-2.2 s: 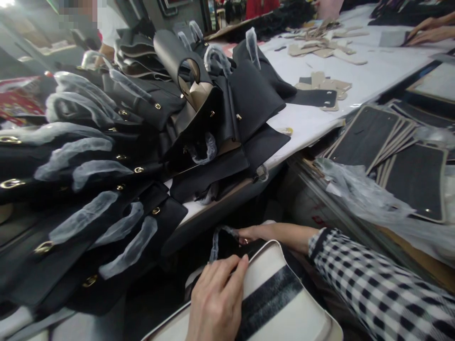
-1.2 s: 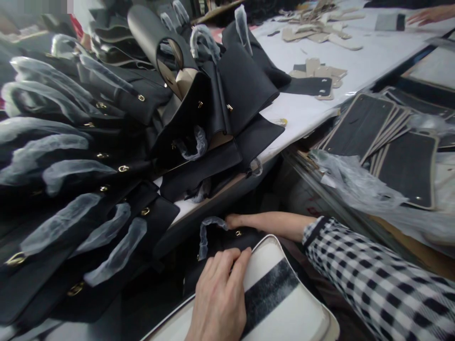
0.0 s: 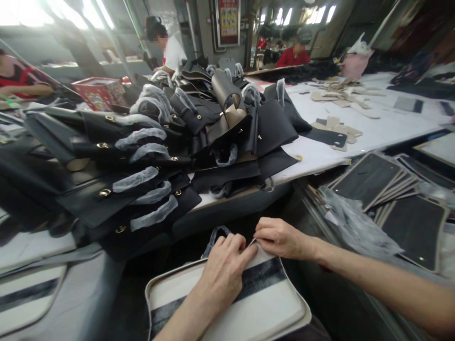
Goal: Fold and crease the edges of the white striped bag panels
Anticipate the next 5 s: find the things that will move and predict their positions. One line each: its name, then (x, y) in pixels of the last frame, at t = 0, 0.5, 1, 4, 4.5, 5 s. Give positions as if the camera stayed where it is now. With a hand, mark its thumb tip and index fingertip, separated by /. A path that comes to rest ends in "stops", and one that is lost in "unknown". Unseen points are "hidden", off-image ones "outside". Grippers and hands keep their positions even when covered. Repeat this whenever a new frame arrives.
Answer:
black bag with white striped base panel: (227, 296) (229, 307) (221, 305) (220, 304) (227, 303) (221, 296)
left hand: (238, 257)/(257, 251) (241, 259)/(256, 250) (246, 266)/(256, 252) unknown
right hand: (259, 238)/(254, 244) (266, 254)/(255, 252) (233, 225)/(243, 237) (157, 284)/(159, 276) (205, 266)/(202, 261) (220, 258)/(217, 251)

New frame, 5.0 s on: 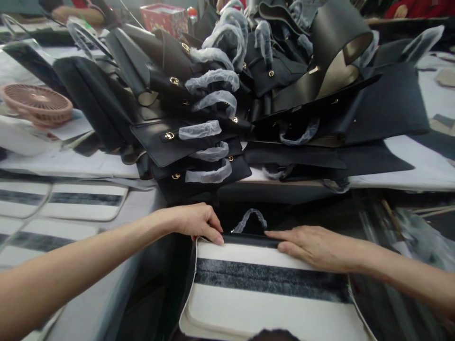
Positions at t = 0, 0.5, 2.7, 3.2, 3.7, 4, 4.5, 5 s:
black bag with white striped base panel: (274, 284) (273, 289) (280, 295) (278, 291) (263, 287) (274, 304) (268, 290) (270, 294)
left hand: (223, 246)/(223, 242) (225, 249)/(222, 247) outside (331, 336)/outside (325, 332)/outside (325, 337)/outside (324, 337)/outside outside
right hand: (279, 247)/(266, 235) (238, 245)/(232, 234) unknown

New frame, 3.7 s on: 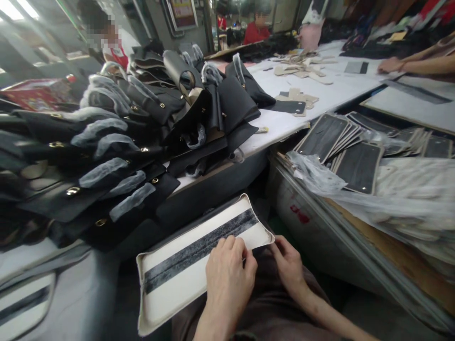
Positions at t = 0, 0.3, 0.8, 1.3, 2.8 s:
left hand: (244, 251)/(246, 260) (243, 253)/(245, 261) (243, 253)/(245, 260) (234, 267)/(238, 276) (145, 331)/(142, 331)
right hand: (271, 242)/(268, 241) (270, 277)/(258, 260) (264, 275)/(253, 258) (255, 280)/(243, 265) (184, 336)/(164, 325)

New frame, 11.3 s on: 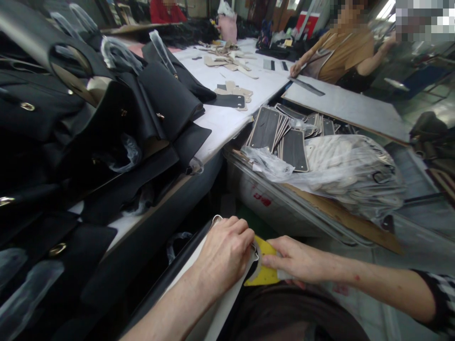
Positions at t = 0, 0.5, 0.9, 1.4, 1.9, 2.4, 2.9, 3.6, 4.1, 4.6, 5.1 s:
black bag with white striped base panel: (203, 292) (196, 287) (192, 281) (188, 286) (183, 315) (188, 339) (187, 314) (174, 326) (204, 294) (207, 283) (208, 287)
yellow curved scraper tool: (267, 266) (262, 266) (261, 264) (257, 262) (260, 299) (302, 275) (261, 240) (246, 220) (233, 206) (207, 206) (244, 194)
left hand: (250, 242)/(247, 250) (249, 246)/(245, 253) (252, 257)/(246, 255) (243, 266)/(246, 257) (243, 266)/(248, 261) (247, 261)/(258, 255) (244, 268)/(256, 254) (249, 268)/(261, 256) (215, 218)/(223, 218) (215, 220)/(224, 217) (215, 224)/(222, 221)
right hand: (261, 260)/(268, 268) (255, 261)/(264, 270) (254, 260)/(260, 271) (245, 257)/(256, 273) (239, 264)/(243, 302) (287, 282)/(275, 289) (253, 245)/(245, 244) (245, 228)/(236, 231) (226, 209)/(223, 215) (200, 210)/(202, 216) (241, 210)/(245, 212)

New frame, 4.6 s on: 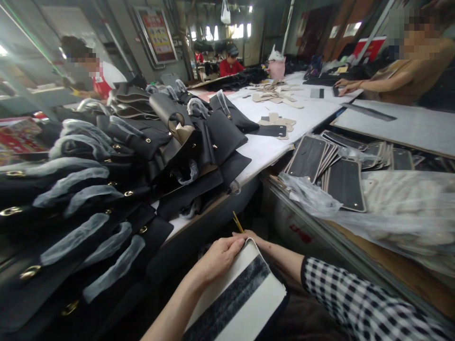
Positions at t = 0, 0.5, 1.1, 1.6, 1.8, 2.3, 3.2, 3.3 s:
black bag with white striped base panel: (231, 298) (232, 300) (230, 300) (229, 301) (229, 302) (229, 302) (232, 305) (229, 308)
yellow curved scraper tool: (239, 225) (276, 222) (260, 230) (260, 235) (260, 235) (262, 239) (264, 251) (263, 252)
left hand: (245, 239)/(253, 239) (245, 243)/(252, 242) (244, 243)/(238, 225) (244, 245)/(245, 226) (244, 244)/(246, 228) (244, 245)/(250, 231) (245, 248)/(252, 243) (245, 249)/(252, 242)
right hand: (233, 227)/(234, 234) (270, 237)/(276, 240) (243, 224)/(256, 223) (239, 229)/(253, 224) (241, 230)/(254, 225) (241, 232)/(253, 228) (243, 237)/(255, 236) (243, 238)/(254, 237)

